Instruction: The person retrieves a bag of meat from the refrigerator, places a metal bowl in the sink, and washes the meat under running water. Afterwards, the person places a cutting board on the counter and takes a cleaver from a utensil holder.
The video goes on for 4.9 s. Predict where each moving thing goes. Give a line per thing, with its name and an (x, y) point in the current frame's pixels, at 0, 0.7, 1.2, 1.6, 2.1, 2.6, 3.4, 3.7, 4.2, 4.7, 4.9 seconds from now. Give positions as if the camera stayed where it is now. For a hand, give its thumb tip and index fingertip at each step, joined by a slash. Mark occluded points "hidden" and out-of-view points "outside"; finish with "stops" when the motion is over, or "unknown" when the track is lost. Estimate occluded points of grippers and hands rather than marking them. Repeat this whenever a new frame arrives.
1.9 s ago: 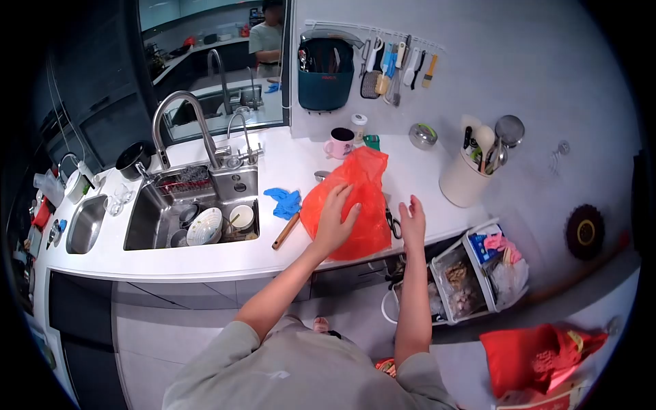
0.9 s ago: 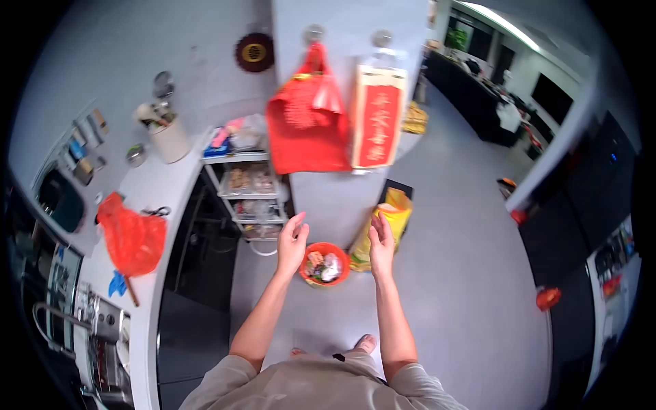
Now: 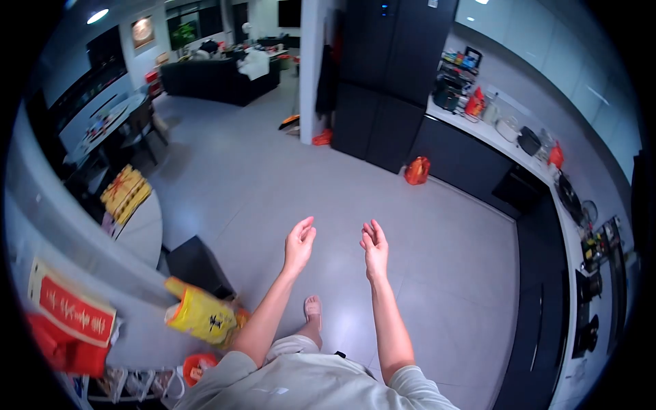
dark refrigerator door with display panel: (367, 43) (367, 43) (367, 43) (367, 43) (367, 43) (369, 48) (362, 47) (340, 44) (320, 46) (315, 46) (312, 47)
left hand: (313, 228)/(311, 218) (352, 124)/(352, 122) (359, 90)/(359, 91) (360, 81)/(361, 82) (366, 80)/(369, 84) (361, 83)/(370, 85) (354, 85)/(360, 89) (342, 86)/(346, 87) (320, 70)/(321, 72) (308, 65)/(308, 67) (306, 64)/(307, 66)
right hand: (367, 233)/(373, 220) (383, 134)/(388, 132) (384, 96)/(386, 95) (382, 87)/(384, 88) (381, 86)/(380, 88) (383, 90)/(379, 89) (374, 92)/(366, 94) (356, 96)/(348, 95) (330, 82)/(325, 87) (337, 71)/(333, 72) (344, 69)/(340, 70)

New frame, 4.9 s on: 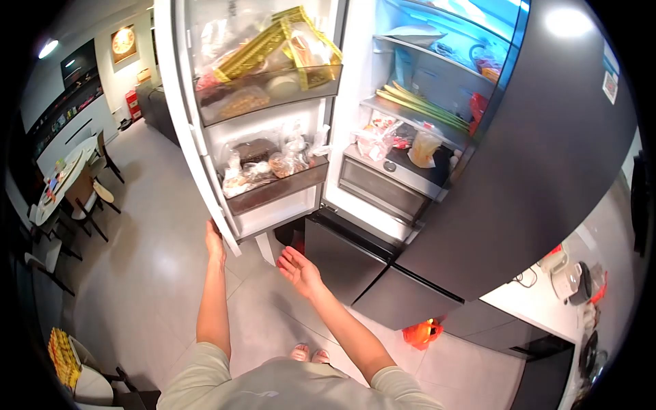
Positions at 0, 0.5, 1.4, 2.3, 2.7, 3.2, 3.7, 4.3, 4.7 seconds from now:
left hand: (207, 221)/(217, 215) (228, 251)/(239, 256) (468, 399)/(470, 402) unknown
right hand: (295, 255)/(288, 248) (321, 252)/(315, 245) outside unknown

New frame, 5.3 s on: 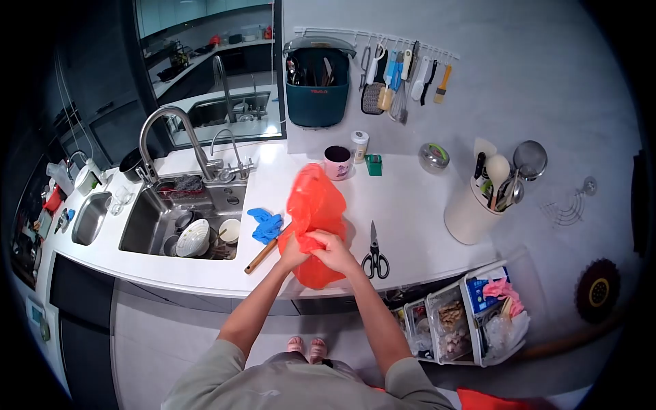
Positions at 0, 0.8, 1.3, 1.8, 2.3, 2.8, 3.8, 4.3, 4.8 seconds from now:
red plastic bag of food: (316, 225) (316, 251) (313, 246) (245, 288) (156, 405) hidden hidden hidden hidden
left hand: (320, 246)/(320, 233) (313, 218)/(319, 219) (262, 237)/(275, 243) (216, 286)/(235, 276) outside/(140, 397) unknown
right hand: (312, 249)/(306, 233) (304, 246)/(319, 214) (315, 234)/(313, 225) (234, 279)/(225, 273) (134, 409)/outside unknown

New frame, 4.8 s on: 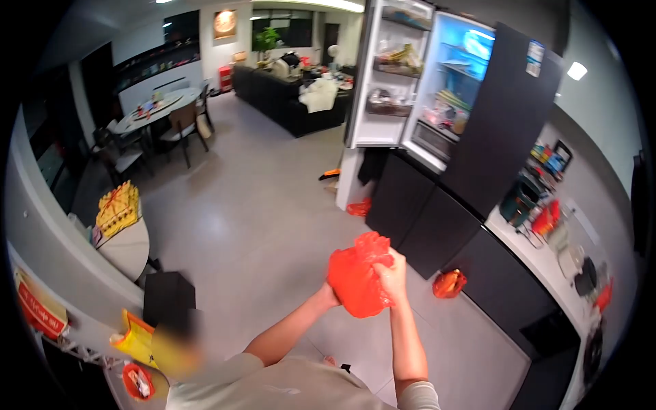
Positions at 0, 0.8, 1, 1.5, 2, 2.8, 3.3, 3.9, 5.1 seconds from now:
red plastic bag of food: (361, 276) (418, 122) (425, 110) (446, 87) (454, 77) (450, 81) (454, 82) (454, 81) (429, 65)
left hand: (345, 258)/(364, 260) (401, 139)/(415, 142) (413, 128)/(423, 131) (430, 100)/(439, 103) (450, 86)/(449, 84) (451, 102)/(442, 88) (454, 97)/(447, 89) (450, 97)/(439, 87) (363, 75)/(360, 72)
right hand: (375, 264)/(369, 250) (421, 139)/(419, 131) (430, 123)/(428, 115) (452, 88)/(451, 85) (463, 75)/(466, 73) (450, 97)/(462, 91) (454, 95)/(462, 89) (453, 94)/(463, 90) (402, 96)/(406, 93)

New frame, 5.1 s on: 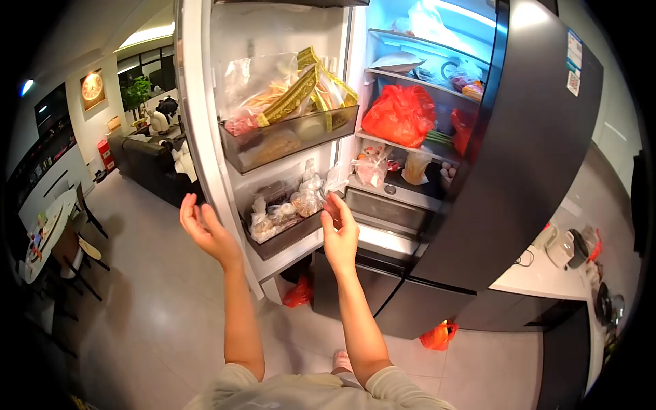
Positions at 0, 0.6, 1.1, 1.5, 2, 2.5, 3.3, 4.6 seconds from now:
dark refrigerator door with display panel: (275, 138) (279, 136) (266, 116) (266, 116) (266, 116) (266, 116) (266, 116) (266, 141)
clear plastic bag of meat: (430, 25) (430, 25) (430, 25) (430, 25) (424, 20) (415, 25) (416, 13) (375, 247)
left hand: (203, 207)/(195, 194) (204, 208)/(206, 200) (277, 196)/(266, 172) (421, 91)/(423, 87) (425, 47)/(424, 46) (414, 46)/(411, 44) (416, 51)/(414, 50) (189, 179)/(214, 178)
right hand: (324, 213)/(332, 195) (331, 243)/(335, 227) (367, 192)/(370, 173) (431, 106)/(432, 91) (416, 30)/(409, 18) (407, 32)/(422, 22) outside/(438, 0) (404, 252)/(403, 249)

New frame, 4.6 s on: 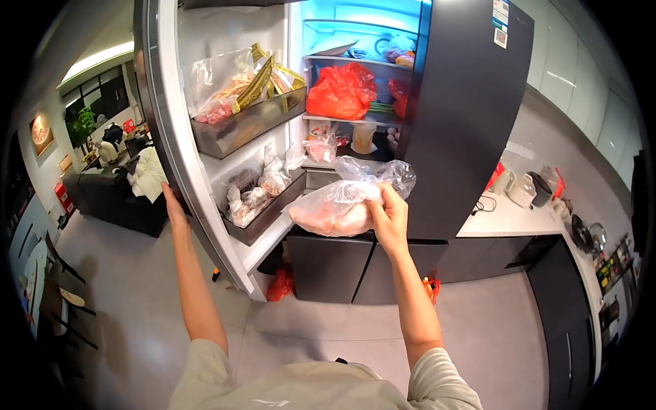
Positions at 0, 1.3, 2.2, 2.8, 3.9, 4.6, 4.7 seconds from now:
dark refrigerator door with display panel: (228, 133) (387, 108) (485, 182) hidden hidden hidden hidden
clear plastic bag of meat: (343, 203) (511, 295) (554, 377) hidden hidden hidden hidden
left hand: (162, 183)/(183, 179) (404, 163)/(393, 144) (539, 352)/(536, 371) unknown
right hand: (370, 196)/(368, 194) (516, 307)/(520, 302) (552, 392)/(554, 390) unknown

